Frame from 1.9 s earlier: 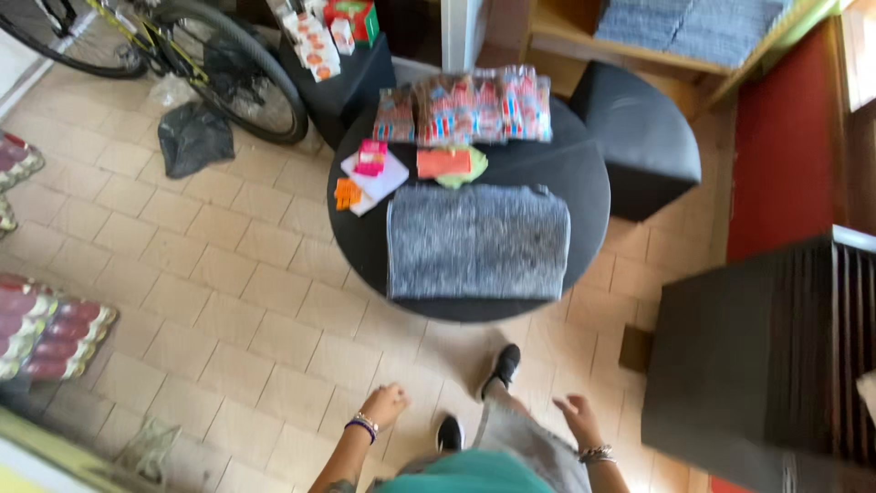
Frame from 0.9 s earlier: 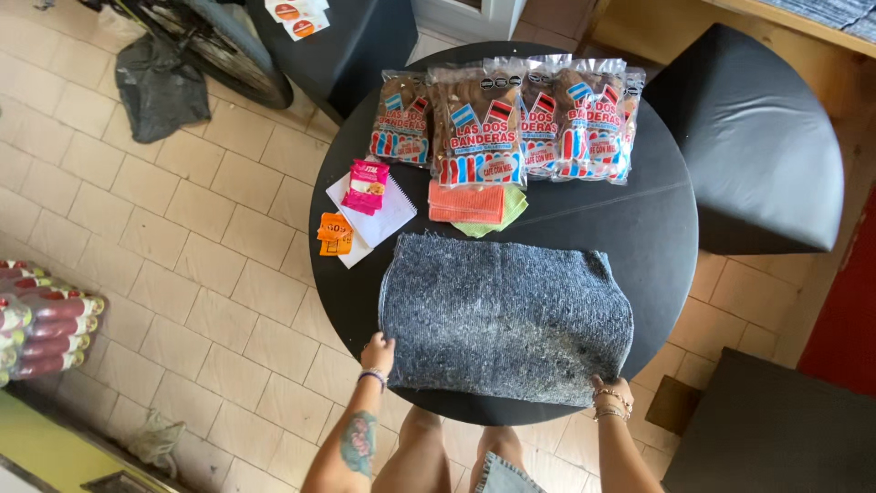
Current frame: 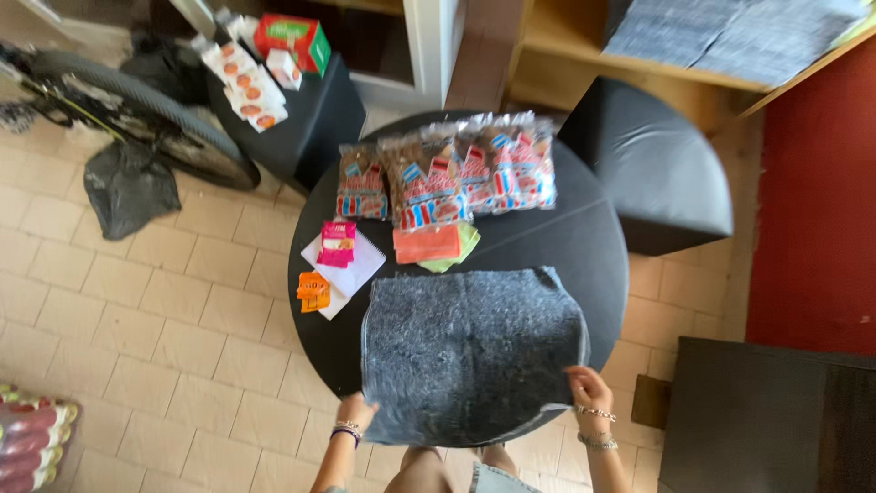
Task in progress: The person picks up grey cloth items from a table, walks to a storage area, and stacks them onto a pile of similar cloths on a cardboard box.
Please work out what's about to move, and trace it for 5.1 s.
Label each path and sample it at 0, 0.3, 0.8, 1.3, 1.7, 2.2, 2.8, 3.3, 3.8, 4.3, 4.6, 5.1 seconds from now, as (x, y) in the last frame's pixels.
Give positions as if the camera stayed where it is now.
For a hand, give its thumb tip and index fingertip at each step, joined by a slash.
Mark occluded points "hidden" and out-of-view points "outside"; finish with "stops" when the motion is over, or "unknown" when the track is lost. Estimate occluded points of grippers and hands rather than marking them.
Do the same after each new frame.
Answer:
grey floor cloth with blue label: (472, 356) (456, 357) (493, 454) (501, 482) (510, 455) (509, 372) (481, 335) (477, 348) (475, 344) (476, 279) (459, 334) (459, 340)
left hand: (387, 406)/(376, 403) (418, 358)/(404, 338) (511, 462)/(517, 455) (511, 466)/(527, 462) (506, 453)/(530, 424) (408, 350)/(418, 353) (413, 452)/(433, 432) (422, 381)/(416, 381) (447, 354)/(438, 352) (407, 296)/(409, 302) (419, 378)/(412, 384) (416, 345)/(411, 361)
right hand: (572, 382)/(563, 375) (521, 430)/(504, 408) (523, 452)/(528, 446) (533, 439)/(547, 439) (552, 426)/(563, 436) (595, 328)/(598, 327) (563, 452)/(558, 444) (522, 390)/(529, 378) (528, 367)/(528, 368) (547, 314)/(555, 320) (513, 369)/(517, 365) (503, 372)/(508, 380)

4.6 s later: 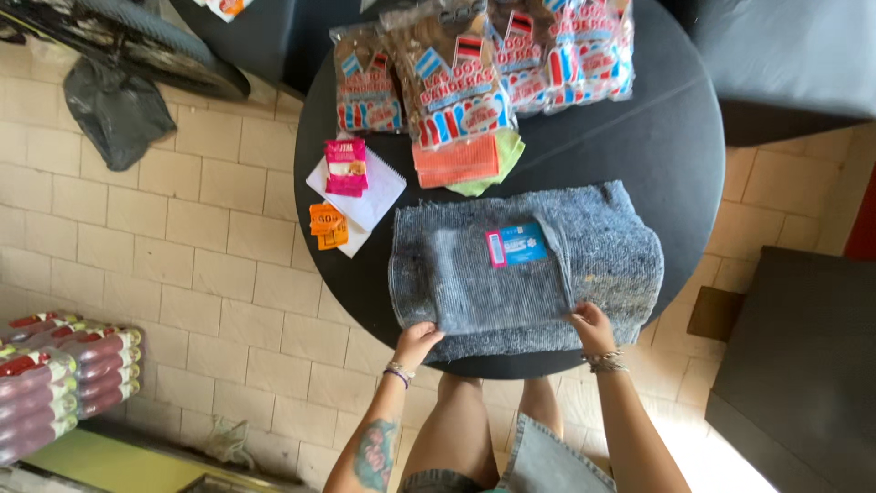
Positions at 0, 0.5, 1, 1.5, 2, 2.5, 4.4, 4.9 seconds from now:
grey floor cloth with blue label: (501, 274) (501, 279) (519, 307) (454, 427) outside outside hidden hidden
left hand: (455, 329)/(447, 334) (449, 290)/(444, 307) (487, 328)/(481, 309) outside outside outside outside outside
right hand: (566, 311)/(571, 306) (553, 313)/(559, 319) (548, 343)/(548, 321) (487, 362)/(495, 359) outside outside unknown

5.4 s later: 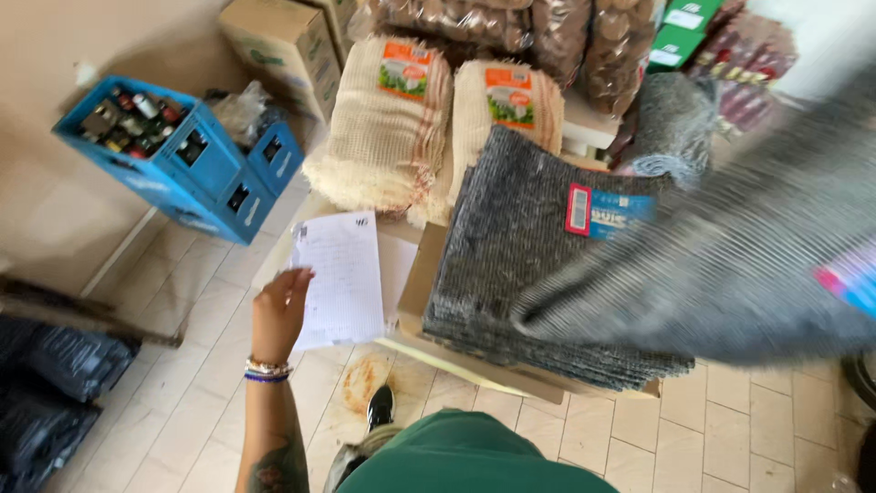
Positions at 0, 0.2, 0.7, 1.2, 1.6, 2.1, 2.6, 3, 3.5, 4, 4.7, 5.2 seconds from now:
grey floor cloth with blue label: hidden (588, 230) (591, 232) (577, 250) (575, 257) (570, 250) (567, 252) (565, 251) (574, 246) (571, 249) (573, 252) (563, 255)
left hand: (308, 281)/(312, 279) (334, 291)/(353, 299) (468, 301)/(459, 260) (430, 263)/(457, 245) (475, 197)/(490, 177) (487, 180)/(504, 162) (478, 184)/(491, 158) (479, 187)/(499, 150) (503, 226)/(492, 155) (571, 329)/(570, 261) (522, 310)/(501, 245) (516, 233)/(499, 166)

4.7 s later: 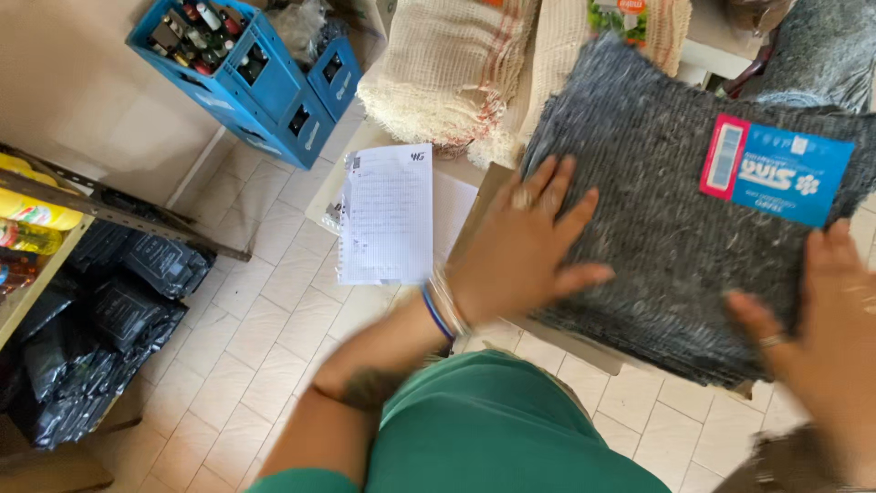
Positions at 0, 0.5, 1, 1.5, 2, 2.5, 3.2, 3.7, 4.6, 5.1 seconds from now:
grey floor cloth with blue label: (684, 212) (664, 213) (654, 214) (686, 214) (674, 216) (674, 216) hidden hidden hidden hidden
left hand: (609, 281)/(593, 198) (612, 182)/(601, 93) (629, 168)/(602, 95) (596, 291)/(625, 179) (594, 379)/(630, 331) outside outside outside outside outside
right hand: (739, 305)/(820, 241) (767, 190)/(829, 145) (758, 190)/(797, 157) (715, 312)/(798, 231) (763, 483)/(782, 458) outside outside outside outside outside

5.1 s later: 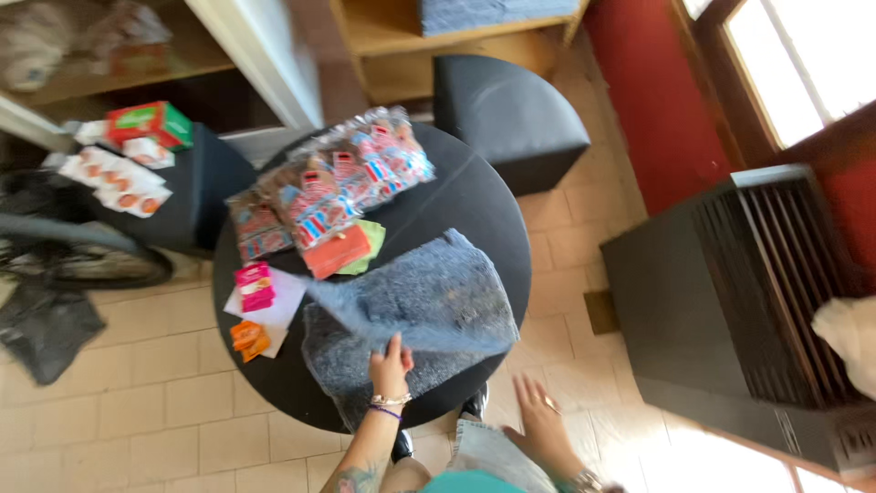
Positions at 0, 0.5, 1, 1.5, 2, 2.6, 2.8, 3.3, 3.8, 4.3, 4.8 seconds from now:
grey floor cloth with blue label: (418, 304) (352, 311) (336, 459) (357, 445) (374, 425) (349, 289) (359, 304) (398, 331) (393, 318) (397, 318) (401, 321)
left hand: (398, 343)/(403, 358) (242, 431)/(240, 425) (268, 412)/(266, 402) (327, 455)/(340, 439) outside/(302, 454) (206, 349)/(230, 328) (276, 409)/(293, 391) (377, 463)/(379, 464) (343, 321)/(352, 332) (362, 309)/(350, 310) (386, 351)/(359, 352)
right hand: (507, 436)/(517, 385) (533, 332)/(523, 321) (388, 426)/(380, 424) (348, 443)/(356, 434) (404, 409)/(407, 408) (424, 259)/(417, 256) (480, 318)/(470, 326) (489, 408)/(486, 404) (425, 291)/(432, 284) (432, 286)/(439, 287) (437, 321)/(450, 315)

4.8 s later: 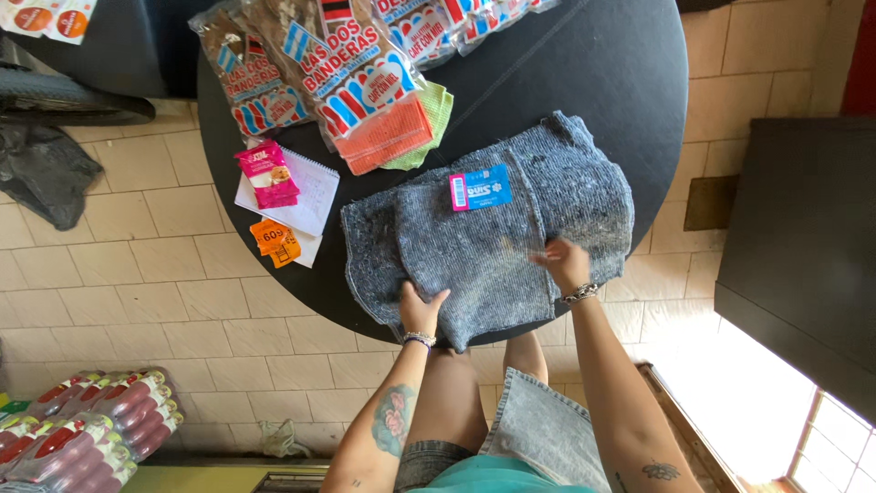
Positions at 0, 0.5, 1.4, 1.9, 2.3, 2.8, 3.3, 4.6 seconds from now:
grey floor cloth with blue label: (474, 251) (474, 245) (467, 246) (466, 245) (468, 243) (450, 277) outside outside
left hand: (454, 290)/(417, 283) (447, 287)/(423, 293) (421, 303)/(420, 313) (407, 242)/(395, 242) (413, 222)/(403, 224) (386, 327)/(386, 329) outside outside
right hand: (524, 257)/(543, 248) (527, 254)/(540, 241) (538, 281)/(545, 278) (517, 212)/(532, 210) (515, 200)/(532, 188) (529, 246)/(545, 236) outside/(379, 482) outside

